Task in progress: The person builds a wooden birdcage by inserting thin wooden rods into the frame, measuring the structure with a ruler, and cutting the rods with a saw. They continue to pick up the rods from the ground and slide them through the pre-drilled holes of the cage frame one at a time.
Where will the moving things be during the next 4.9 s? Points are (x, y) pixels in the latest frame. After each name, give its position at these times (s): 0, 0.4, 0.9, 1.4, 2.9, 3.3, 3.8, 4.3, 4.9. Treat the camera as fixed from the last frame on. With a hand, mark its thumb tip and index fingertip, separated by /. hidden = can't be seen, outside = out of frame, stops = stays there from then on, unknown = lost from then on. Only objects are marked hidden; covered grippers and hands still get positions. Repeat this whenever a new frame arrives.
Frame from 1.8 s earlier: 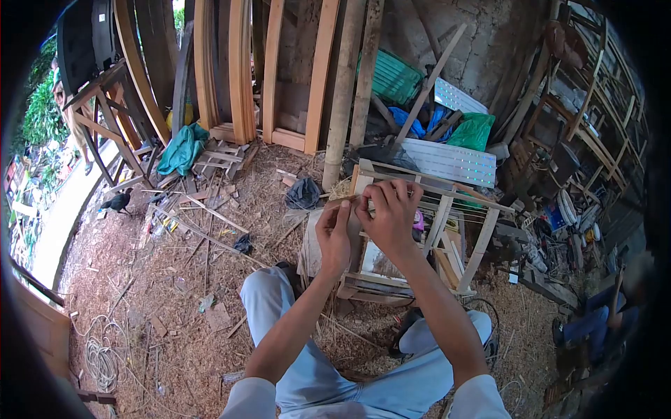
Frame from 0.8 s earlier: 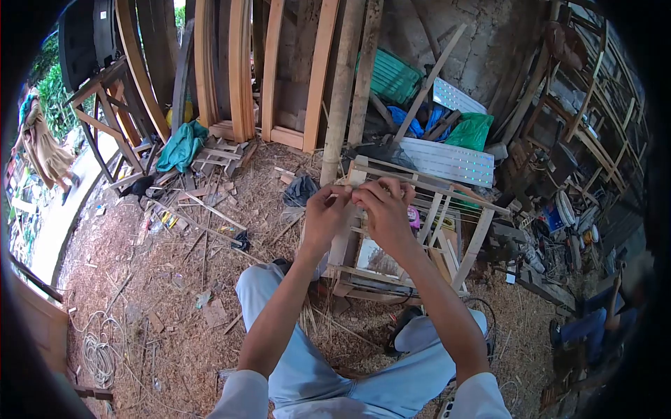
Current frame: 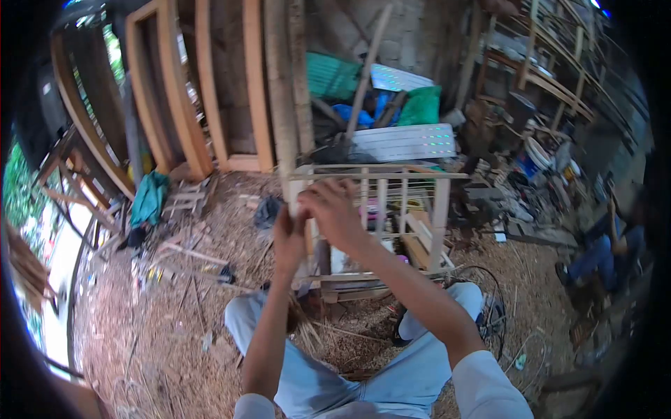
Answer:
wooden birdcage frame: (372, 228) (403, 218) (531, 173) (523, 201) (487, 211) (488, 213) (487, 209) stops
left hand: (300, 207)/(302, 199) (324, 181)/(324, 179) (485, 126)/(482, 126) (485, 180)/(487, 178) (448, 191)/(448, 188) stops
right hand: (312, 206)/(303, 199) (458, 211)/(474, 196) (555, 224)/(564, 217) (503, 202)/(502, 196) (460, 192)/(454, 192) (462, 191)/(459, 191) (461, 190)/(459, 191) (454, 193)/(453, 192) (451, 195)/(450, 193)

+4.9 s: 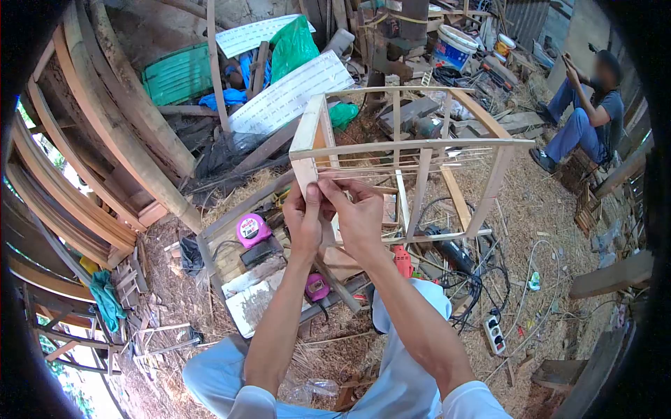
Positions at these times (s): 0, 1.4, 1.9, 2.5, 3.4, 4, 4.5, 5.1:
wooden birdcage frame: (398, 168) (265, 131) (263, 154) (255, 172) (263, 175) (259, 180) (263, 173) (287, 177)
left hand: (312, 184)/(320, 170) outside (296, 186)/(301, 120) (285, 178)/(274, 126) (312, 218)/(311, 206) (298, 179)/(285, 125) (313, 179)/(294, 152) (248, 332)/(246, 325)
right hand: (323, 181)/(322, 175) (397, 208)/(429, 146) (340, 232)/(337, 208) (343, 245)/(335, 219) (343, 230)/(336, 219) (333, 236)/(333, 204) (326, 232)/(323, 216) (350, 268)/(355, 265)

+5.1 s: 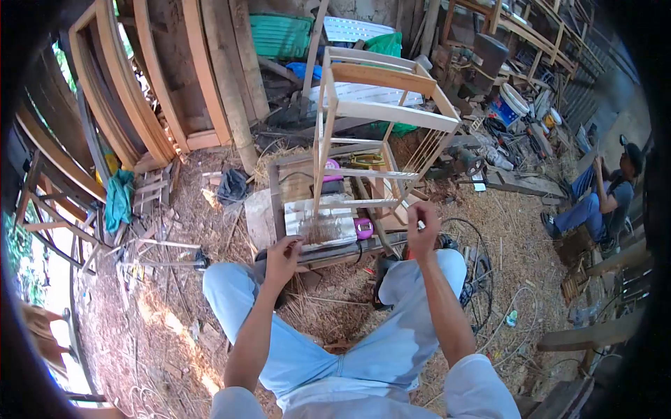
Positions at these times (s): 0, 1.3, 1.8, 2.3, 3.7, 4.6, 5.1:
thin wooden rod: hidden hidden (292, 280) (280, 281) (281, 270) (349, 228) (409, 179)
left hand: (301, 242)/(302, 236) (300, 283)/(301, 282) (293, 282)/(294, 281) (271, 273)/(272, 274) (267, 255)/(249, 233) (340, 190)/(340, 182) (387, 164)/(393, 156)
right hand: (410, 207)/(414, 205) (307, 287)/(306, 288) (304, 287)/(303, 282) (288, 281)/(288, 276) (296, 271)/(293, 262) (365, 241)/(366, 236) (419, 189)/(420, 181)

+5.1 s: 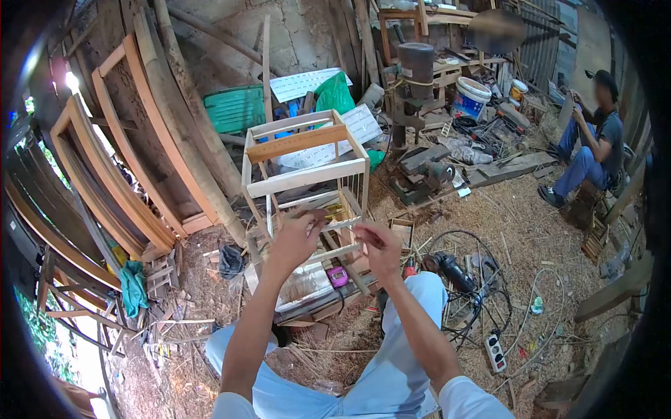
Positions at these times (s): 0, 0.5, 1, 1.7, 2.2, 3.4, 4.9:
thin wooden rod: (346, 226) (373, 193) (371, 192) (354, 191) (352, 170) (335, 191) (329, 223)
left hand: (319, 220)/(323, 210) (329, 228)/(333, 220) (327, 229)/(336, 218) (327, 228)/(335, 217) (336, 221)/(335, 214) (335, 225)/(335, 214) (334, 222)/(330, 211)
right hand: (361, 231)/(359, 224) (349, 215)/(352, 210) (348, 215)/(350, 211) (340, 214)/(343, 209) (341, 217)/(343, 214) (340, 220)/(341, 216) (345, 253)/(349, 249)

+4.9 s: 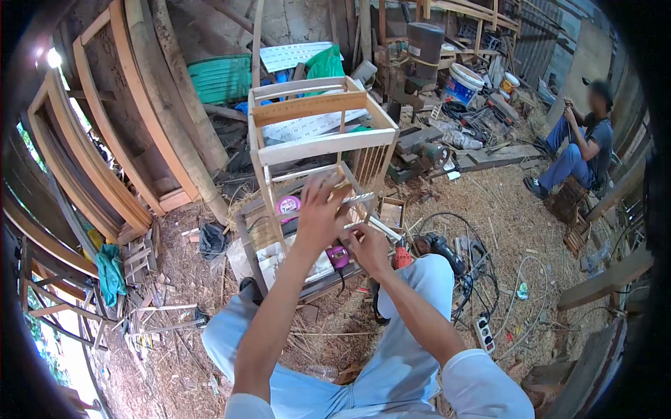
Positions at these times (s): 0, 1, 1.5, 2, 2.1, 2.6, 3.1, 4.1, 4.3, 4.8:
thin wooden rod: (338, 199) (322, 180) (325, 171) (329, 174) stops
left hand: (350, 197)/(347, 185) (343, 221)/(343, 216) (344, 221)/(343, 216) (341, 221)/(342, 217) (343, 220)/(343, 217) (345, 221)/(345, 217) (339, 223)/(345, 216) (343, 221)/(343, 219) stops
right hand: (350, 232)/(353, 228) (362, 229)/(368, 217) stops

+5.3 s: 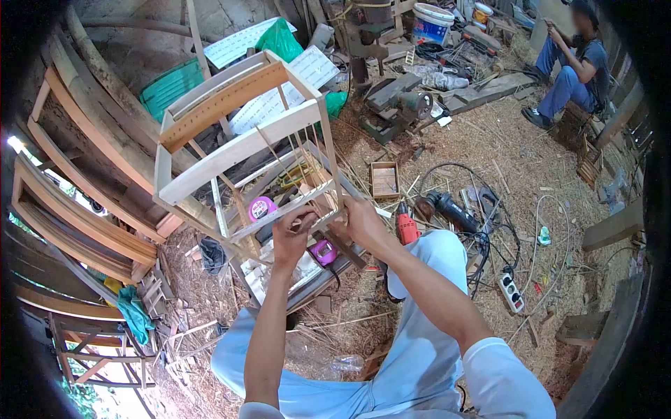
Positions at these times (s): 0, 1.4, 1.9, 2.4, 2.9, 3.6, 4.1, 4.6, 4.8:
wooden birdcage frame: (254, 159) (257, 157) (260, 162) (255, 164) (254, 163) (150, 154) (154, 233) (186, 245) (205, 246)
left hand: (316, 216)/(315, 210) (321, 213)/(319, 210) (312, 219)/(314, 212) (261, 153)/(245, 112) (277, 136)/(272, 111) (56, 166)/(51, 154) (97, 253)/(101, 261) (120, 264)/(125, 271) (137, 265)/(139, 274)
right hand: (337, 222)/(342, 204) (333, 218)/(341, 205) (335, 220)/(342, 206) (341, 207)/(348, 184) (334, 208)/(334, 180) (276, 126)/(271, 121) (186, 89)/(194, 65) (237, 126)/(240, 96) (269, 144)/(279, 89)

